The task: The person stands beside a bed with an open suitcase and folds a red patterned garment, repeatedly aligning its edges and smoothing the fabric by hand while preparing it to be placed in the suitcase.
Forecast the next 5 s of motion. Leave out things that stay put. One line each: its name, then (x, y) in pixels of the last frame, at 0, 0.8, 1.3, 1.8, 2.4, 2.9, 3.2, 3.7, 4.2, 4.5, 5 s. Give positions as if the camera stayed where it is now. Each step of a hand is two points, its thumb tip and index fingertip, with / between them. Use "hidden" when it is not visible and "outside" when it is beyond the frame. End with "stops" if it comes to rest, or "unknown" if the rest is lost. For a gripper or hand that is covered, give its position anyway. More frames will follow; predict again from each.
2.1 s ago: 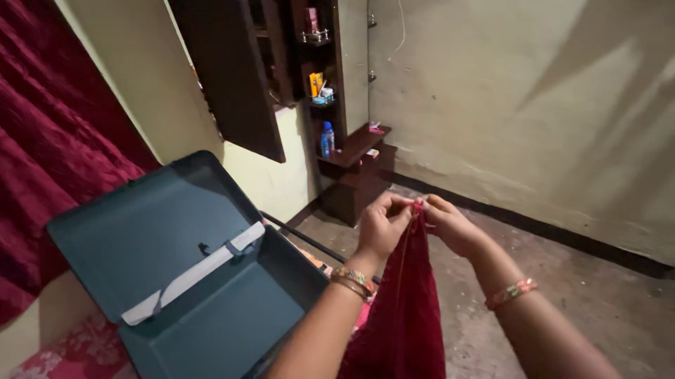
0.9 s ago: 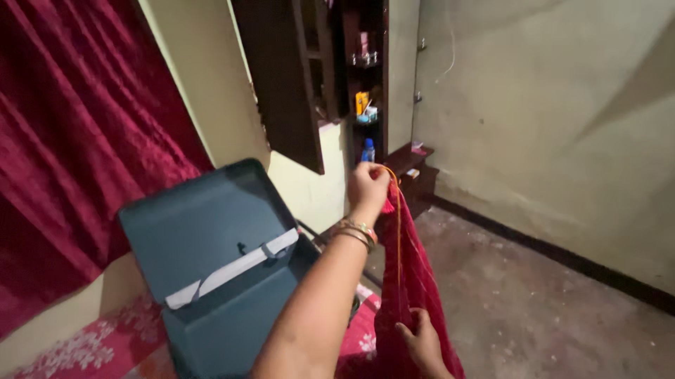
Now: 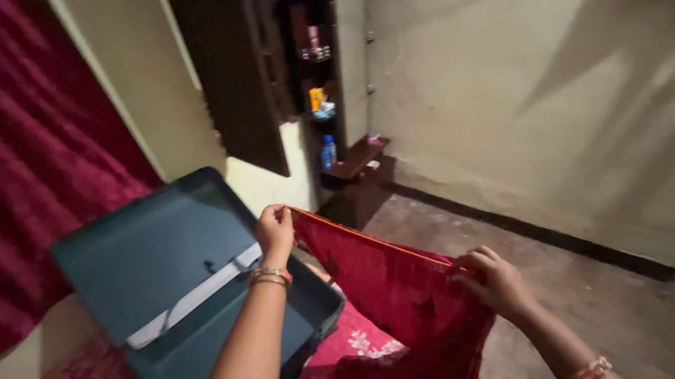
red patterned garment with orange trim: (411, 300) (491, 313) (487, 330) (480, 323) (451, 304) (422, 287) (431, 263) (366, 257) (357, 308) (365, 328) (403, 356)
left hand: (287, 210)/(286, 210) (404, 182)/(401, 181) (487, 176)/(485, 171) (479, 169)/(477, 164) (448, 168)/(447, 167) (356, 159)/(353, 156) (302, 185)/(300, 184) (206, 206)/(208, 204) (217, 252)/(220, 249) (323, 263)/(326, 246) (383, 265)/(387, 265)
right hand: (458, 275)/(458, 260) (575, 306)/(575, 301) (516, 345)/(516, 346) (487, 346)/(487, 338) (452, 333)/(459, 323) (469, 299)/(469, 297) (522, 211)/(516, 213) (425, 167)/(420, 163) (397, 231)/(396, 231) (354, 256)/(352, 254) (382, 262)/(383, 259)

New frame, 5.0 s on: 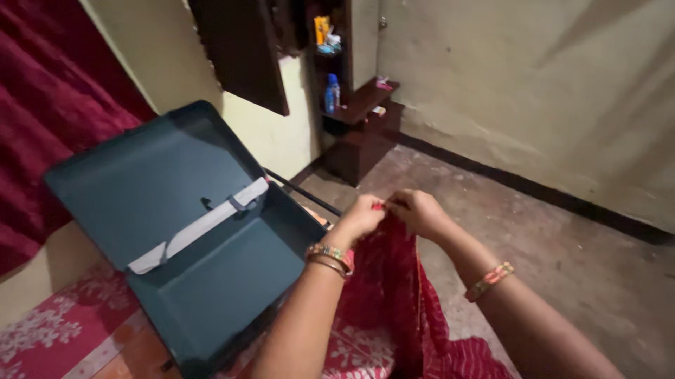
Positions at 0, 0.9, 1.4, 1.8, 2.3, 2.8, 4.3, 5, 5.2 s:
red patterned garment with orange trim: (399, 295) (408, 277) (408, 269) (405, 261) (407, 243) (379, 140) (355, 264) (386, 297) (391, 300)
left hand: (386, 209)/(391, 209) (402, 175)/(406, 174) (409, 170)/(415, 167) (408, 156)/(411, 153) (313, 137)/(315, 132) (119, 62)/(121, 53) (244, 217)/(246, 215) (365, 228)/(367, 200) (373, 220)/(374, 212)
right hand: (386, 205)/(387, 202) (418, 292)/(419, 286) (416, 281)/(423, 270) (415, 276)/(427, 270) (478, 208)/(488, 214) outside (423, 195)/(419, 196) (371, 213)/(373, 213) (375, 209)/(379, 207)

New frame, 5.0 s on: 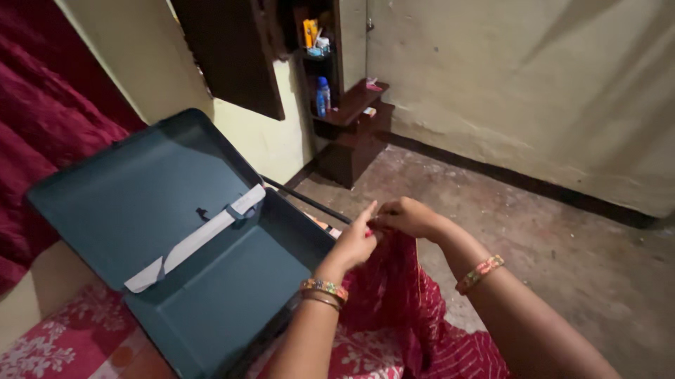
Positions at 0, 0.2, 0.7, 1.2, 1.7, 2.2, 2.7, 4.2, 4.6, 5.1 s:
red patterned garment with orange trim: (401, 305) (406, 309) (398, 300) (398, 287) (384, 273) (384, 287) (404, 288) (469, 279) (450, 225) (381, 234)
left hand: (374, 236)/(373, 207) (381, 227)/(381, 218) (368, 209)/(373, 201) (357, 197)/(361, 189) (356, 189)/(361, 180) (310, 190)/(311, 183) (308, 198)/(312, 191) (364, 248)/(372, 248) (325, 197)/(334, 192) (248, 210)/(255, 202)
right hand: (379, 220)/(380, 220) (384, 216)/(386, 214) (401, 272)/(406, 249) (411, 304)/(407, 297) (411, 288)/(422, 280) (437, 272)/(437, 271) (484, 252)/(480, 260) (570, 227)/(571, 235) (553, 112)/(551, 116) (451, 138)/(457, 143)

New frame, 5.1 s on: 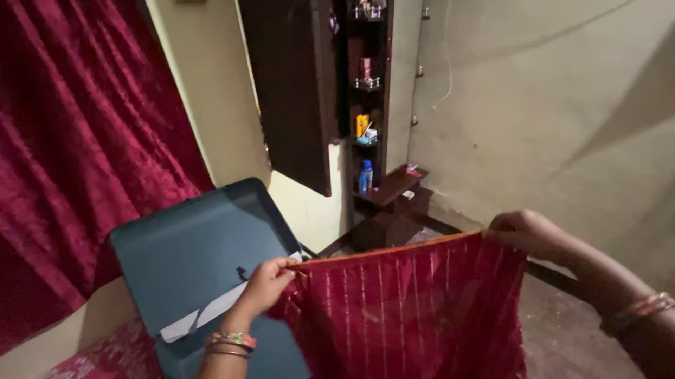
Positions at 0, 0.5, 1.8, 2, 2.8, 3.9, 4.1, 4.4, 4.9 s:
red patterned garment with orange trim: (411, 314) (402, 338) outside outside outside outside outside outside (483, 362)
left hand: (293, 270)/(300, 264) (289, 288)/(295, 284) (430, 323)/(435, 317) (436, 335)/(444, 329) (420, 309)/(426, 303) (440, 287)/(446, 279) (444, 288)/(450, 279) (416, 278)/(420, 271) (395, 280)/(398, 274)
right hand: (483, 233)/(489, 238) (476, 272)/(479, 280) (450, 322)/(447, 319) (461, 332)/(456, 333) (463, 347)/(453, 337) outside outside (504, 376)/(507, 372) (582, 292)/(588, 289)

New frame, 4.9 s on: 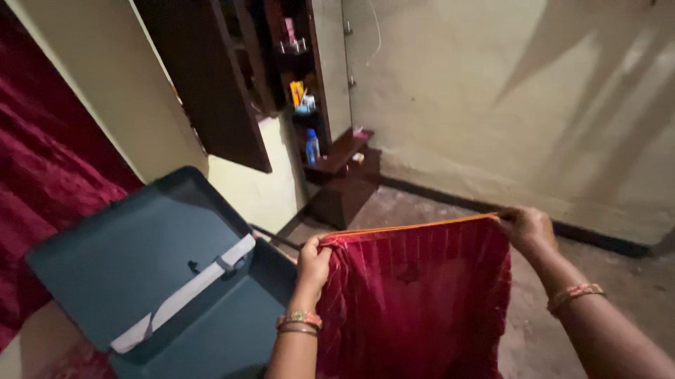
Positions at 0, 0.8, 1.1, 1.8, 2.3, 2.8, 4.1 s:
red patterned garment with orange trim: (417, 300) (339, 277) (343, 279) (336, 313) (317, 322) (325, 336) (384, 314)
left hand: (329, 244)/(332, 238) (192, 226)/(195, 214) (189, 248)/(193, 237) (228, 274)/(231, 267) (215, 282)/(217, 274) (234, 284)/(235, 278) (254, 310)/(266, 302)
right hand: (494, 220)/(500, 217) (404, 189)/(409, 184) (417, 204)/(417, 203) (403, 243)/(410, 239) (381, 257)/(394, 252) (399, 277)/(397, 276) (458, 206)/(455, 215)

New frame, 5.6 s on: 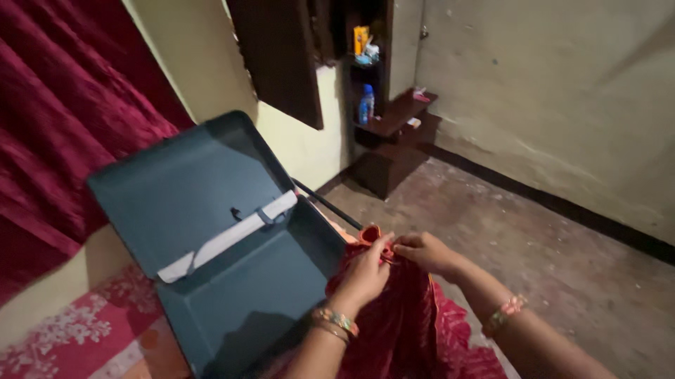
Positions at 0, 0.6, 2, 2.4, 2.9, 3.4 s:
red patterned garment with orange trim: (401, 321) (444, 335) (430, 305) (427, 303) (424, 298) (432, 304)
left hand: (386, 261)/(390, 234) (434, 250)/(435, 243) (433, 232)/(436, 217) (430, 222)/(431, 207) (426, 218)/(428, 205) (351, 233)/(349, 223)
right hand: (397, 248)/(392, 248) (465, 274)/(457, 263) (454, 297)/(456, 288) (460, 300)/(461, 295) (467, 302)/(468, 294) (518, 265)/(508, 260)

